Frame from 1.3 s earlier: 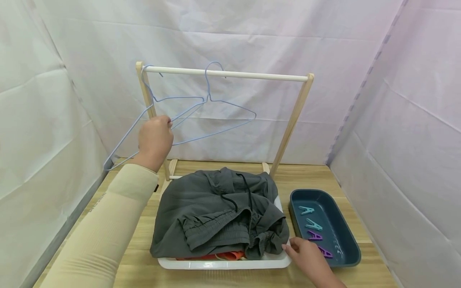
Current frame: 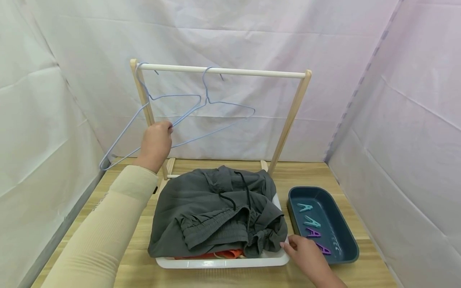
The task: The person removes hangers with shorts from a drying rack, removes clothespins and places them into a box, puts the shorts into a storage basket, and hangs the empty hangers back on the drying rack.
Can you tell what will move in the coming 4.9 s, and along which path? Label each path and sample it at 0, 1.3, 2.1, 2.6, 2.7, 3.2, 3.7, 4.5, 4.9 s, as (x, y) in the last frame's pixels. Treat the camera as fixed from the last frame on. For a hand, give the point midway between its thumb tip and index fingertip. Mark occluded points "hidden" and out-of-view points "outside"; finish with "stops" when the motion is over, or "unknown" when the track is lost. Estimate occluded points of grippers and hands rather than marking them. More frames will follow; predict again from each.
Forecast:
left hand: (169, 128) (163, 145) (152, 170) (162, 178) (165, 181) (171, 184) (174, 186) (175, 182) (181, 183)
right hand: (284, 249) (290, 216) (275, 184) (264, 173) (262, 172) (258, 173) (256, 177) (254, 172) (250, 175)

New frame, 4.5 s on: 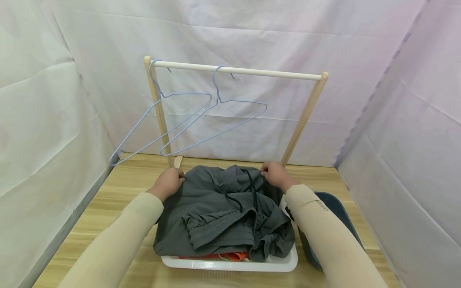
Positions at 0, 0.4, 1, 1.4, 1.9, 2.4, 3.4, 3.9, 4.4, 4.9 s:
dark gray drawstring shorts: (224, 214) (224, 214) (225, 214) (225, 218) (227, 222) (231, 222) (232, 220) (227, 220) (226, 220) hidden
left hand: (183, 181) (189, 183) (203, 204) (209, 227) (213, 237) (218, 235) (218, 232) (198, 209) (174, 197) unknown
right hand: (262, 174) (258, 177) (253, 197) (256, 222) (266, 230) (264, 231) (261, 231) (267, 222) (277, 226) unknown

